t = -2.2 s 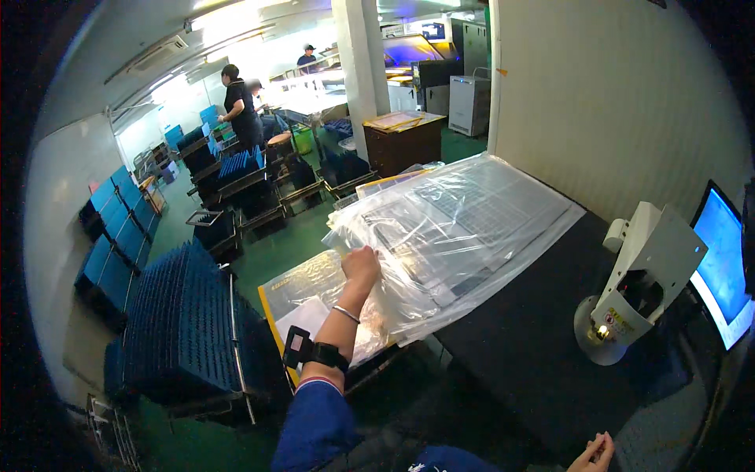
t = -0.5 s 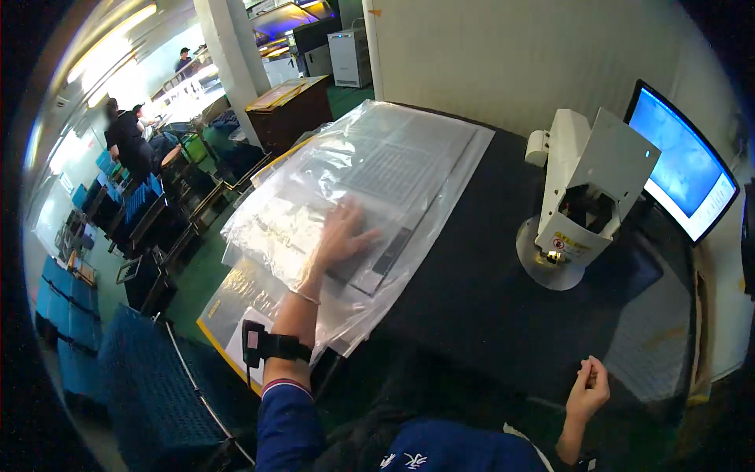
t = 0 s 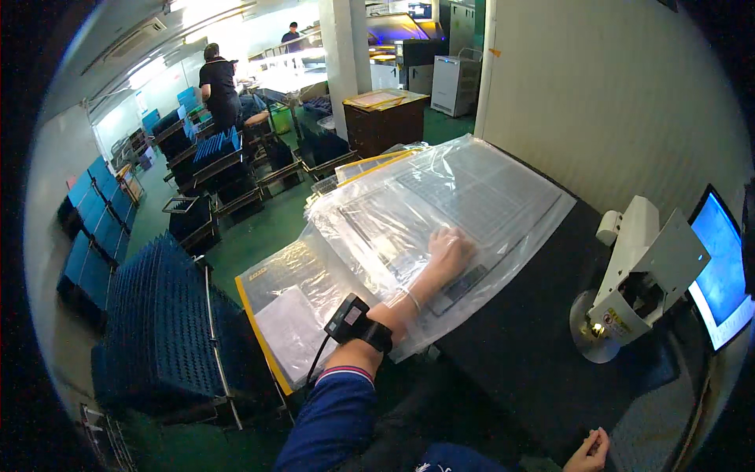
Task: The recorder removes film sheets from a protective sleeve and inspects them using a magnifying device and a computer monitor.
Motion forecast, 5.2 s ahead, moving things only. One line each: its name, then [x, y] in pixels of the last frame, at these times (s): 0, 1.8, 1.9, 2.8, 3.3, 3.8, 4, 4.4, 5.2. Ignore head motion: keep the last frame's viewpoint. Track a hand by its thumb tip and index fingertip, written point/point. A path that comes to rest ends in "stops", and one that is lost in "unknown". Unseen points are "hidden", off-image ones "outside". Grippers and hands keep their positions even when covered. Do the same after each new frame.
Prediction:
black patterned film sheet: [458, 206] [248, 182] [326, 118] [422, 312] [423, 314] [428, 311] [439, 307] [473, 283] [582, 272]
black patterned film sheet: [458, 206] [248, 182] [326, 118] [422, 312] [423, 314] [428, 311] [439, 307] [473, 283] [582, 272]
small clear plastic sleeve: [458, 209] [245, 183] [321, 122] [423, 318] [424, 320] [427, 316] [437, 313] [469, 286] [574, 275]
left hand: [472, 254]/[467, 254] [238, 126]/[238, 105] [268, 118]/[273, 103] [406, 395]/[404, 412] [404, 402]/[400, 419] [406, 413]/[405, 420] [403, 416]/[416, 402] [387, 403]/[407, 393] [325, 205]/[314, 183]
right hand: [598, 431]/[601, 429] [598, 430]/[600, 428] [597, 430]/[600, 427] [488, 351]/[475, 345] [482, 351]/[474, 342] [480, 354]/[491, 332] [481, 354]/[496, 326] [505, 355]/[525, 324] [578, 390]/[593, 370]

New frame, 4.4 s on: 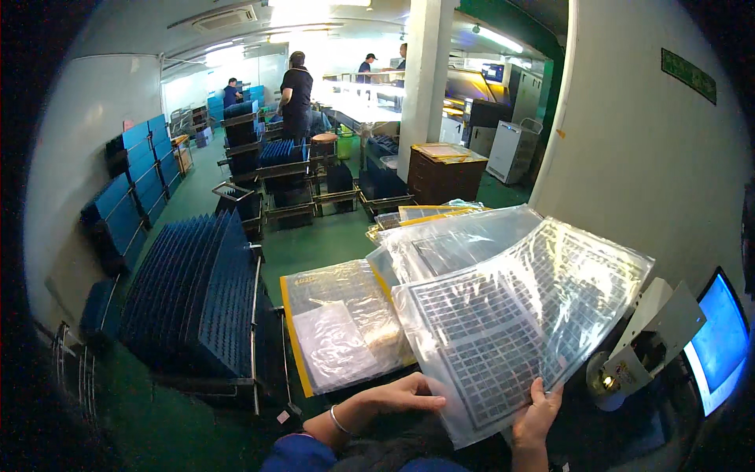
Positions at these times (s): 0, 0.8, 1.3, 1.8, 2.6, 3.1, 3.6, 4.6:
black patterned film sheet: [528, 316] [606, 319] [652, 332] [665, 340] [662, 349] [642, 340] [649, 344] [588, 389]
black patterned film sheet: [528, 316] [606, 319] [652, 332] [665, 340] [662, 349] [642, 340] [649, 344] [588, 389]
small clear plastic sleeve: [525, 319] [600, 322] [646, 334] [654, 341] [652, 348] [634, 339] [638, 343] [585, 387]
left hand: [443, 403]/[454, 401] [421, 233]/[409, 213] [452, 210]/[430, 187] [517, 387]/[530, 375] [536, 371]/[539, 366] [502, 345]/[518, 339] [501, 351]/[519, 347] [488, 384]/[498, 367]
right hand: [537, 381]/[556, 360] [593, 410]/[604, 400] [612, 428]/[623, 421] [616, 438]/[619, 432] [601, 438]/[606, 429] [592, 444]/[599, 426] [611, 437]/[621, 418] [661, 451]/[664, 426]

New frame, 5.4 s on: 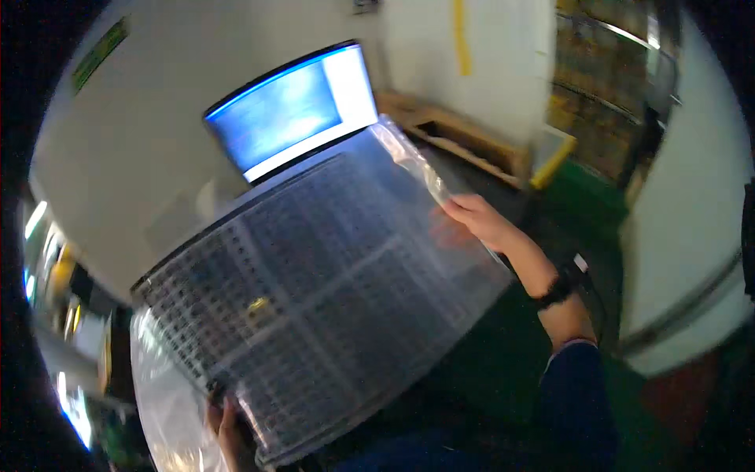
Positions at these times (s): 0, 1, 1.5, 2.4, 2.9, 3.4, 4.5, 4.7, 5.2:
black patterned film sheet: [295, 309] [291, 270] [122, 411] [192, 405] [193, 409] [200, 430] [210, 423] stops
black patterned film sheet: [295, 309] [291, 270] [122, 411] [192, 405] [193, 409] [200, 430] [208, 421] stops
small clear plastic sleeve: [324, 293] [460, 170] [434, 209] stops
left hand: [233, 396]/[229, 381] [239, 376]/[221, 361] outside [224, 442]/[224, 436] [223, 435]/[225, 429] [253, 456]/[269, 448] [287, 461]/[283, 445] [288, 465]/[281, 446] [254, 467]/[269, 459]
right hand: [451, 205]/[442, 216] [527, 153]/[533, 151] unknown

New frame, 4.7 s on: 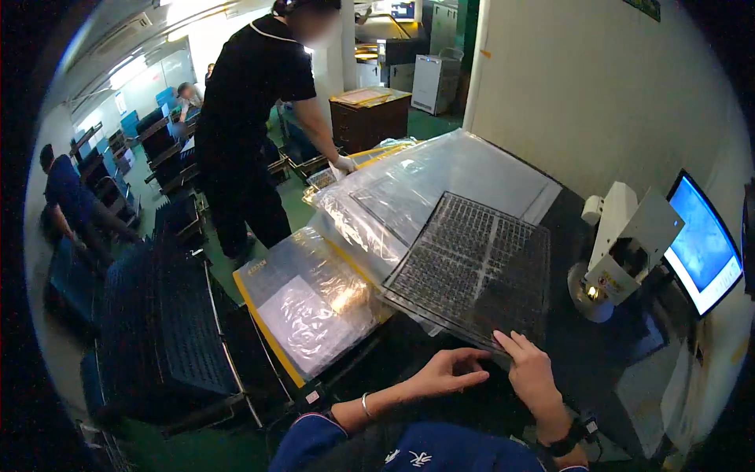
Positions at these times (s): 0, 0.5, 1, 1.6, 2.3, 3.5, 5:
black patterned film sheet: [478, 264] [476, 267] [483, 239] [610, 202] [585, 235] [580, 235] [582, 225]
black patterned film sheet: [480, 262] [478, 265] [488, 241] [622, 203] [595, 232] [596, 224] [606, 214]
left hand: [485, 375]/[488, 355] [449, 332]/[457, 343] [482, 343]/[486, 324] [481, 266]/[485, 249] [467, 293]/[473, 286] [469, 296]/[473, 293] [469, 326]/[470, 299]
right hand: [514, 357]/[502, 334] [496, 364]/[494, 335] [558, 317]/[552, 290] [665, 315]/[667, 302] [655, 326]/[652, 311] [655, 318]/[657, 305] [638, 346]/[634, 338]

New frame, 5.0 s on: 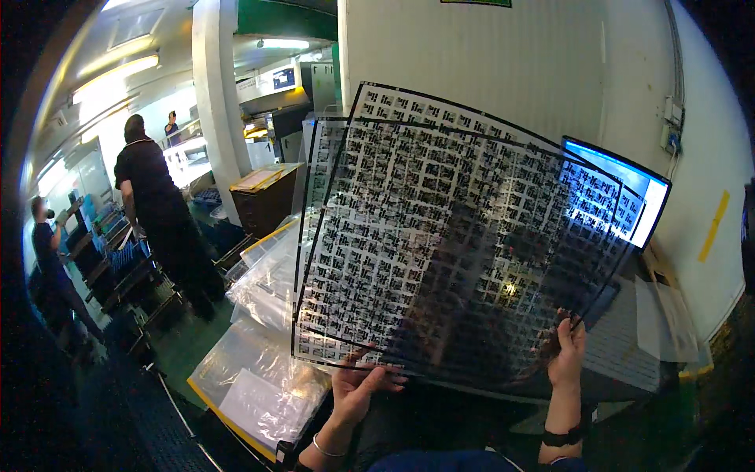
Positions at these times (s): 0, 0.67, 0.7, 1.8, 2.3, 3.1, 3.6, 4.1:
black patterned film sheet: [454, 242] [403, 242] [403, 244] [411, 263] [387, 254] [365, 262] [435, 292] [412, 361]
black patterned film sheet: [474, 222] [480, 213] [482, 215] [531, 209] [542, 216] [502, 218] [484, 267] [419, 358]
left hand: [379, 369]/[373, 346] [348, 357]/[351, 336] [349, 357]/[351, 336] [321, 350]/[319, 332] [317, 356]/[316, 337] [294, 339]/[293, 322] [330, 372]/[323, 357] [332, 384]/[338, 386]
right hand: [569, 318]/[563, 312] [597, 304]/[589, 293] [598, 304]/[590, 293] [620, 317]/[615, 306] [620, 323]/[615, 312] [595, 318]/[584, 307] [580, 325]/[568, 319] [510, 370]/[509, 360]

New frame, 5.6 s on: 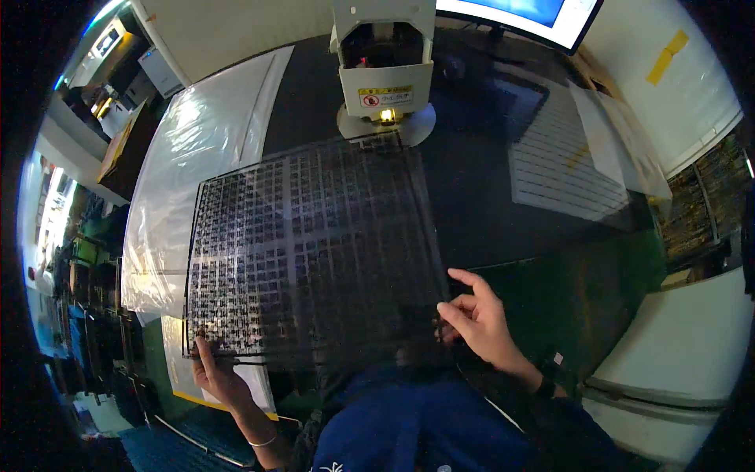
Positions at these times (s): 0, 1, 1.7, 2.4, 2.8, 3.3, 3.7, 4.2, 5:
black patterned film sheet: [301, 245] [304, 230] [303, 233] [296, 242] [294, 268] [299, 263] [307, 244] [305, 236] [306, 234]
black patterned film sheet: [307, 243] [309, 227] [308, 230] [300, 241] [306, 267] [323, 265] [330, 243] [328, 235] [328, 233]
left hand: [196, 341]/[207, 339] [205, 335]/[206, 328] [204, 336]/[206, 331] [214, 332]/[214, 331] [203, 355]/[192, 339] [210, 352]/[190, 333] [217, 338]/[195, 320] [219, 333]/[196, 315] [222, 333]/[199, 316]
right hand: [445, 308]/[445, 282] [457, 273]/[457, 252] [457, 277]/[457, 256] [456, 281]/[469, 244] [466, 335]/[463, 306] [443, 339]/[444, 328] [465, 299]/[470, 272] [463, 287]/[471, 258] [464, 285]/[470, 256]

